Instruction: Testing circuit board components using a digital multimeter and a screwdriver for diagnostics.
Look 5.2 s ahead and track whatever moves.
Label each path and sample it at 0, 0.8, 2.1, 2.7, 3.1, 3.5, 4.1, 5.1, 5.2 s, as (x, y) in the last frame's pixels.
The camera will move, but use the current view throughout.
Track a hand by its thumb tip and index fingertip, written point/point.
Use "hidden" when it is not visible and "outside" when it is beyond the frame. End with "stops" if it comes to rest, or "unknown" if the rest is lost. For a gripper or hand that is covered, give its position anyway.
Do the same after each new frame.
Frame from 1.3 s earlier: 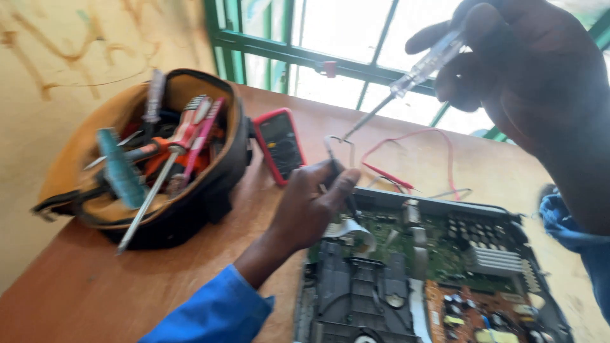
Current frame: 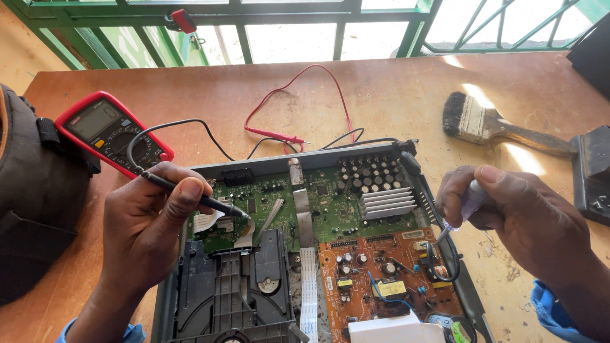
clear-handled tester screwdriver: (464, 210) (468, 219) (498, 208) (495, 216) (496, 216) (517, 190) (471, 200) (464, 194) (464, 194)
black multimeter probe with lead: (197, 197) (195, 200) (201, 206) (202, 209) (204, 209) (204, 212) stops
left hand: (195, 184)/(207, 195) (198, 188)/(207, 201) (208, 195)/(212, 208) (212, 197)/(213, 212) (215, 199)/(215, 214) (216, 202)/(216, 215) (218, 202)/(216, 215) (223, 204)/(219, 216) (223, 205)/(219, 216)
right hand: (487, 170)/(454, 220) (491, 175)/(457, 225) (539, 167)/(495, 214) (518, 194)/(519, 214) (517, 197)/(524, 216) (534, 192)/(512, 201) (461, 218)/(462, 213) (449, 209)/(450, 201) (450, 207)/(450, 199)

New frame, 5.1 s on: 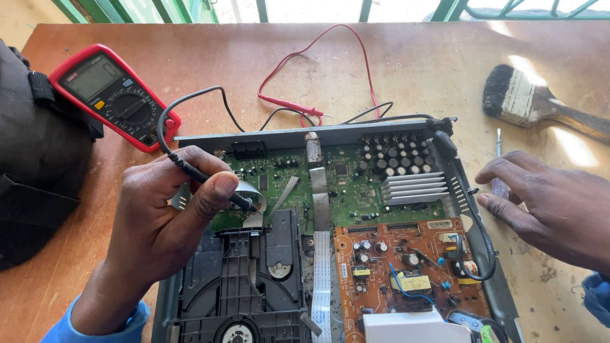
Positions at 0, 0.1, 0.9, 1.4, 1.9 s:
black multimeter probe with lead: (214, 186) (215, 186) (217, 177) (177, 159) (139, 150)
left hand: (230, 178)/(226, 191) (231, 179)/(226, 191) (220, 168)/(226, 182) (176, 137)/(180, 159) (157, 133)/(133, 162)
right hand: (481, 197)/(482, 187) (482, 195)/(481, 186) (496, 162)/(483, 161) (507, 155)/(488, 154) (495, 163)/(480, 160)

